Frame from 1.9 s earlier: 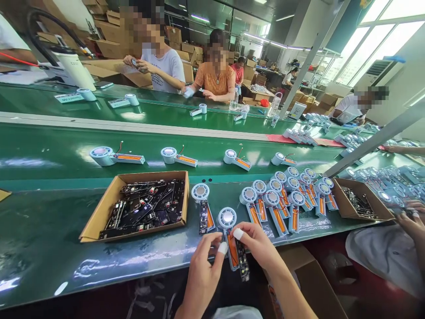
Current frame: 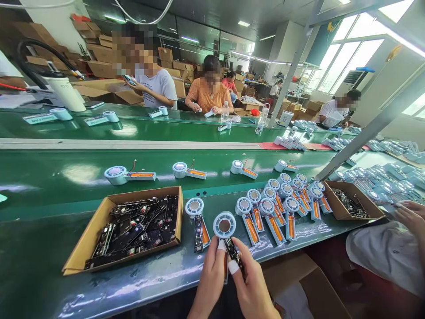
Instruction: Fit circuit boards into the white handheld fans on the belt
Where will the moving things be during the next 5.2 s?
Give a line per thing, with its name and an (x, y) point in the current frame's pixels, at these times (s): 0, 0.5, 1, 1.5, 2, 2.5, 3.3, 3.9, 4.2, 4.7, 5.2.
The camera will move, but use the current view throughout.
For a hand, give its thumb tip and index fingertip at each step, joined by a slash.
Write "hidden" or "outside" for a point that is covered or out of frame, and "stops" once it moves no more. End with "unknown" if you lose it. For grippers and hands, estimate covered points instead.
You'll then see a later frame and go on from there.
white handheld fan: (224, 236) (211, 230) (218, 230) (226, 227) (230, 213) stops
black circuit board: (234, 254) (217, 243) (227, 257) (233, 245) (236, 223) (236, 223) (236, 223) (236, 223) (236, 223) (236, 223) hidden
right hand: (234, 265)/(232, 241) (221, 275)/(221, 240) (223, 292)/(230, 242) (235, 260)/(233, 231) (217, 250)/(218, 235) (216, 247)/(212, 240) (229, 253)/(218, 235) (225, 257)/(215, 237) (221, 244)/(219, 242) (219, 251)/(227, 251) (221, 248)/(229, 249)

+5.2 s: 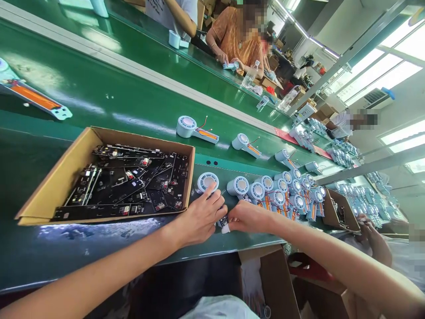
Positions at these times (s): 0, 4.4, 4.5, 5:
white handheld fan with circuit board: (212, 193) (214, 218) stops
blue-handled cutting pliers: hidden hidden (251, 296) (238, 261)
left hand: (218, 223)/(221, 210) (223, 231)/(227, 218) stops

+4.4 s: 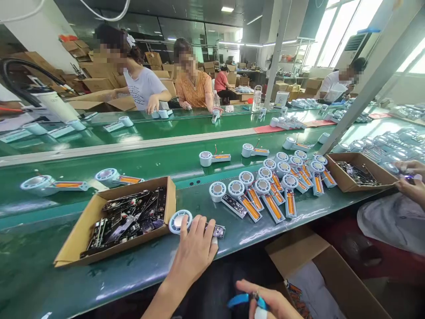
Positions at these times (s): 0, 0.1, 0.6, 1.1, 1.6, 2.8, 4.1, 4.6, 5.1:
white handheld fan with circuit board: (194, 225) (195, 227) (197, 227) (197, 228) (198, 228) (190, 227) hidden (186, 234) (190, 231)
blue-handled cutting pliers: hidden (237, 288) (227, 259) (227, 261) (227, 262) (241, 265) hidden hidden hidden

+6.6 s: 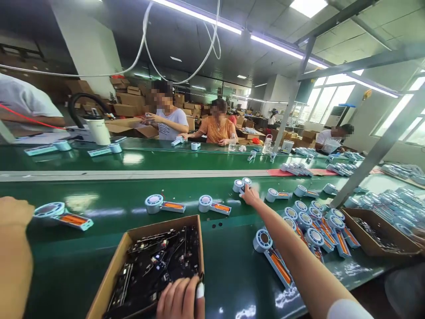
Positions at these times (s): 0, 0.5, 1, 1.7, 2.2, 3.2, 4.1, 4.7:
white handheld fan: (248, 185) (258, 187) stops
white handheld fan: (162, 205) (162, 205) (195, 188) (237, 275) (243, 282) (239, 288) (237, 293) (236, 288)
white handheld fan: (212, 206) (201, 191) (208, 186) (259, 261) (264, 266) stops
black circuit board: hidden hidden hidden hidden hidden (222, 311) outside (222, 316)
right hand: (240, 191)/(244, 186) (198, 202)/(198, 203) (197, 203)/(204, 202) (260, 293)/(255, 267) (276, 318)/(265, 306) (243, 295)/(234, 302) (242, 308)/(225, 308) (237, 303)/(228, 310)

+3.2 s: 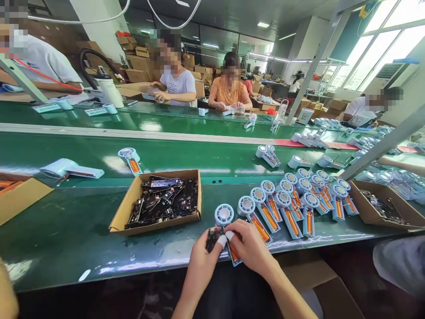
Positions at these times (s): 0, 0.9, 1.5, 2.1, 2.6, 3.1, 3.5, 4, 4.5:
white handheld fan: (227, 227) (223, 231) (223, 228) (223, 231) (224, 230) (221, 225) (224, 235) (222, 234) (220, 236)
black circuit board: (212, 239) (204, 246) (211, 242) (213, 243) (211, 244) (202, 250) (207, 242) (196, 255) hidden
left hand: (224, 237)/(222, 233) (217, 239)/(214, 239) (215, 242)/(219, 253) (213, 245)/(222, 250) (211, 250)/(212, 237) (204, 249)/(207, 246) (207, 245)/(213, 249) (212, 248)/(210, 249) unknown
right hand: (231, 233)/(222, 236) (229, 240)/(214, 238) (224, 236)/(216, 239) (223, 238)/(215, 242) (232, 226)/(227, 220) (220, 243)/(210, 224) (222, 242)/(211, 219) (212, 248)/(209, 234) (217, 245)/(215, 243)

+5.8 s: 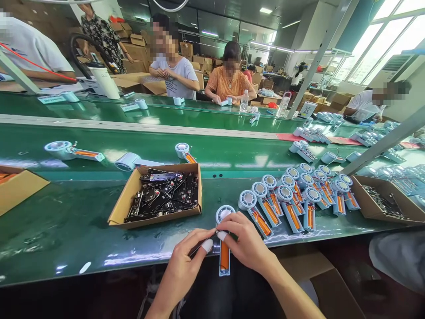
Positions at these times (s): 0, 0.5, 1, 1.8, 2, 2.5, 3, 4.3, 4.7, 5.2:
black circuit board: (198, 247) (207, 242) (205, 245) (214, 243) (204, 248) (209, 249) (215, 241) (240, 272) (241, 260) (243, 235)
left hand: (211, 241)/(217, 233) (206, 245)/(218, 229) (206, 243)/(209, 227) (212, 253)/(217, 238) (209, 245)/(215, 235) (211, 248)/(216, 237) (212, 250)/(219, 236) (226, 239)/(228, 237) (221, 239)/(222, 225) (224, 237)/(217, 227)
right hand: (224, 230)/(215, 229) (230, 241)/(220, 246) (220, 237)/(216, 241) (221, 236)/(218, 245) (226, 235)/(219, 239) (225, 235)/(219, 241) (224, 233)/(219, 241) (224, 244)/(225, 246) (237, 235)/(235, 235) (237, 240)/(238, 224)

